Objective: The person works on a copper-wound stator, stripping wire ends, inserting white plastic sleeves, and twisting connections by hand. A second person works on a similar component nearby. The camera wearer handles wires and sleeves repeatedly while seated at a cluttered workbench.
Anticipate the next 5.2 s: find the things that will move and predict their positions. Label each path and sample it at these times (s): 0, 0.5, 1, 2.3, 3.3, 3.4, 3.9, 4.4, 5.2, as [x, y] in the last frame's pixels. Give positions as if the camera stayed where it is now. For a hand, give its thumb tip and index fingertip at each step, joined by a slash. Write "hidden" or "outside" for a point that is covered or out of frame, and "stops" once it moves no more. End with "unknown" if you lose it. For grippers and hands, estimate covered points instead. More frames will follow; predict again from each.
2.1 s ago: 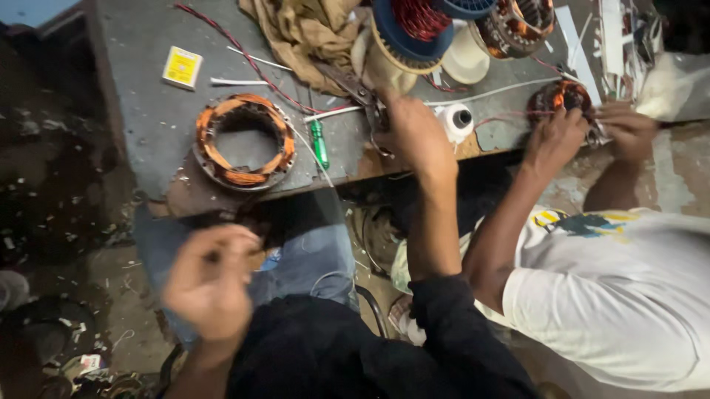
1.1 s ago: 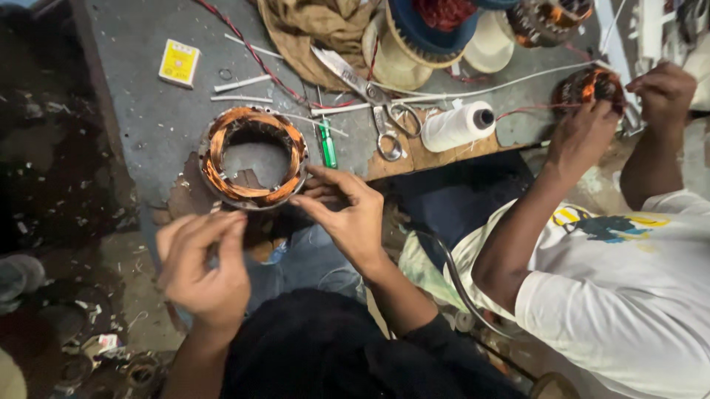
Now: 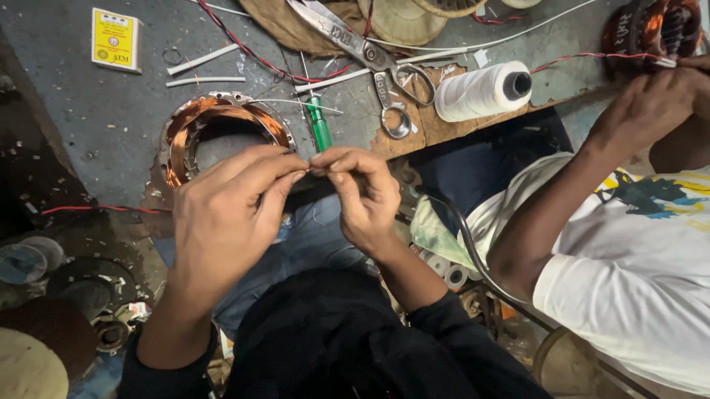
red and black twisted wire: [122, 209] [108, 215] [94, 216] stops
left hand: [294, 174]/[296, 162] [286, 172]/[285, 159] [278, 163]/[277, 152] [278, 160]/[279, 149] [280, 159]/[281, 147] [279, 160]/[280, 148] [278, 158]/[280, 149] [279, 159]/[281, 147] [273, 159]/[277, 147]
right hand: [334, 172]/[337, 162] [321, 158]/[321, 147] [301, 158]/[309, 149] [299, 167]/[307, 157] [303, 161]/[313, 153] [297, 157]/[308, 147] [304, 161]/[308, 134] [306, 157]/[310, 144] [298, 156]/[291, 160]

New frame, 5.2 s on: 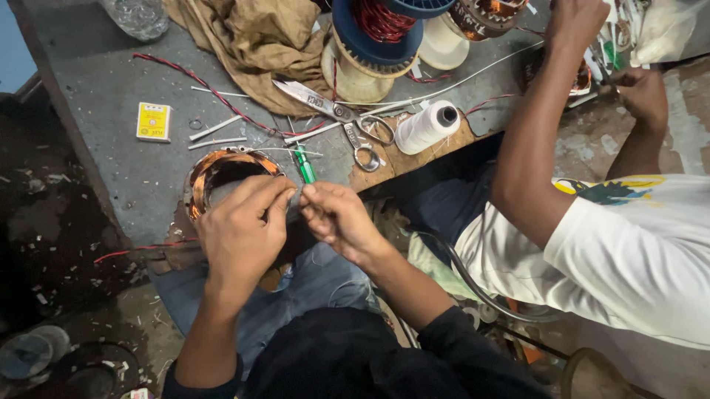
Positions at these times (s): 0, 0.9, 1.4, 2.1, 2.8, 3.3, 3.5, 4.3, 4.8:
right hand: [304, 193]/[299, 198] [305, 197]/[302, 190] [313, 199]/[314, 180] [304, 193]/[294, 196] [302, 199]/[307, 191] [308, 201]/[305, 193] [298, 191]/[299, 191] [301, 198]/[309, 186] [302, 194]/[305, 178]

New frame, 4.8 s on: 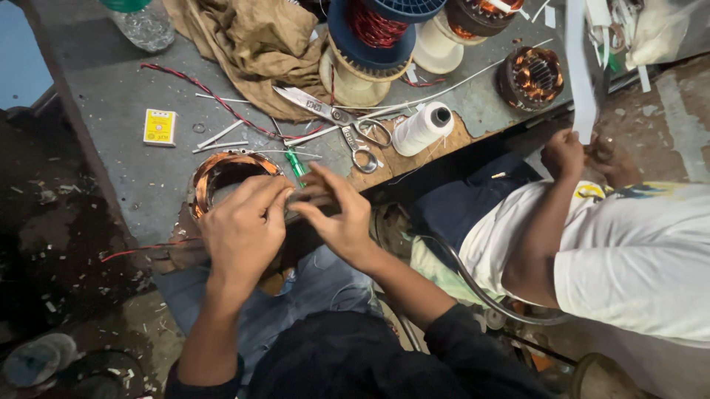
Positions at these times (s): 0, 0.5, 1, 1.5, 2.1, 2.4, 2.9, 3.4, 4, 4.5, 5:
red and black twisted wire: [155, 246] [154, 247] [309, 214] [304, 201] [305, 201] [314, 203] hidden hidden hidden [323, 257] [267, 265]
short white plastic sleeve: hidden hidden hidden [313, 213] [321, 210] [331, 207] [321, 202] [319, 208] [301, 219] [300, 224] [274, 225]
short white plastic sleeve: hidden hidden hidden [333, 215] [340, 212] [352, 211] [355, 219] [347, 226] [319, 268] [315, 272] [242, 273]
left hand: [283, 192]/[285, 182] [286, 190]/[288, 179] [319, 247]/[319, 223] [296, 194]/[290, 177] [296, 198]/[299, 179] [295, 202]/[301, 192] [295, 203]/[301, 192] [263, 229]/[255, 203] [298, 277]/[302, 264] [274, 287]/[283, 276] [194, 274]/[213, 260]
right hand: [304, 194]/[308, 178] [306, 200]/[299, 191] [320, 238]/[311, 229] [323, 223]/[315, 215] [330, 218]/[323, 210] [342, 218]/[346, 202] [334, 210]/[337, 200] [336, 223]/[343, 213] [318, 246]/[318, 235] [314, 246]/[316, 231] [297, 227]/[285, 214]

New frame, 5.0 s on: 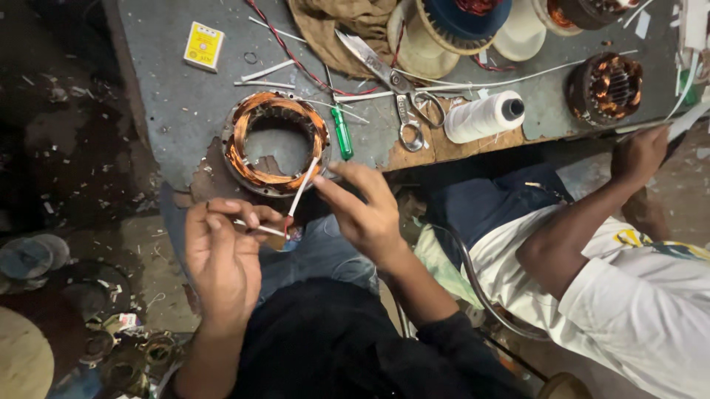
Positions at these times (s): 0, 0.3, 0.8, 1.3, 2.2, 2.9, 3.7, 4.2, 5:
short white plastic sleeve: [303, 186] [291, 192] [292, 184] [294, 183] [299, 166] [302, 168] hidden hidden hidden
short white plastic sleeve: [261, 228] [251, 221] [260, 198] [270, 190] hidden hidden hidden hidden hidden
thin white sleeved lead: [338, 109] [338, 109] [338, 109] [338, 109] [338, 109] [353, 135] hidden hidden hidden
left hand: [212, 219]/[233, 209] [201, 201]/[224, 194] [279, 198]/[263, 186] [278, 196]/[262, 182] [286, 175]/[280, 159] [277, 178]/[275, 161] [325, 172]/[352, 140] [336, 162]/[345, 150] [340, 169]/[351, 153]
right hand: [324, 194]/[318, 178] [316, 181]/[301, 163] [312, 179]/[313, 163] [325, 172]/[324, 154] [366, 119]/[368, 88] [381, 150]/[386, 142] [342, 196]/[350, 187] [362, 170]/[365, 159] [365, 161]/[365, 153]

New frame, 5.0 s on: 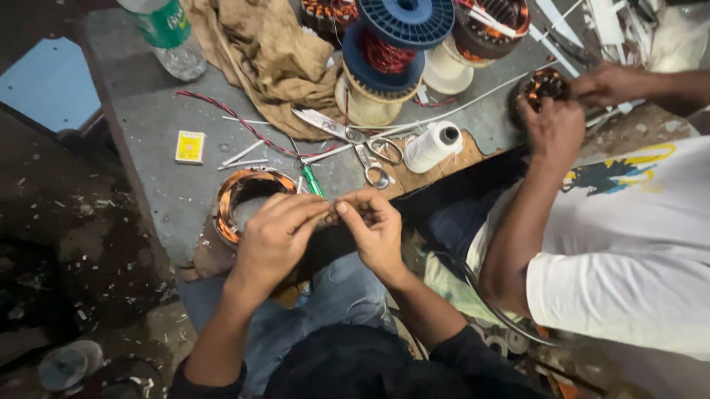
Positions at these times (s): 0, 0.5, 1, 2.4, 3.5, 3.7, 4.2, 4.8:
left hand: [317, 218]/[322, 203] [309, 217]/[320, 200] [305, 217]/[316, 197] [311, 212]/[313, 202] [310, 214]/[312, 200] [308, 213]/[314, 198] [312, 207]/[313, 192] [319, 207]/[320, 194]
right hand: [341, 207]/[340, 201] [335, 207]/[335, 202] [328, 222]/[334, 217] [324, 215]/[328, 202] [326, 211]/[328, 200] [325, 209]/[326, 200] [334, 205]/[335, 198] [337, 195]/[336, 186]

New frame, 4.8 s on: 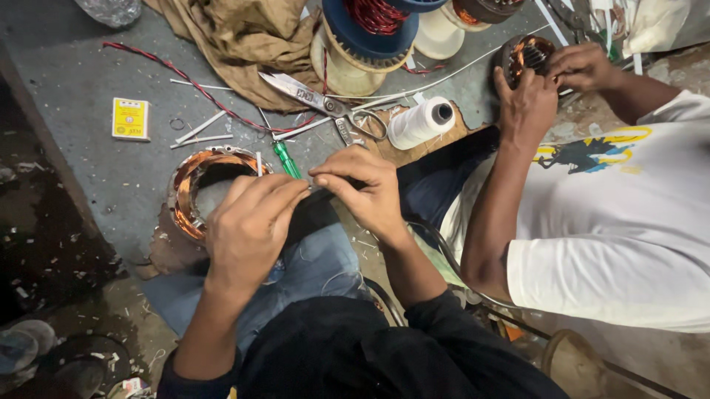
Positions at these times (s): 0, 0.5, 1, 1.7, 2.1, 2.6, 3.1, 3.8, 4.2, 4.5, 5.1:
right hand: [319, 180]/[317, 170] [326, 178]/[326, 169] [310, 212]/[315, 206] [311, 198]/[314, 186] [320, 186]/[326, 177] [315, 203]/[318, 193] [310, 205]/[315, 195] [313, 191]/[318, 183] [311, 199]/[314, 188] stops

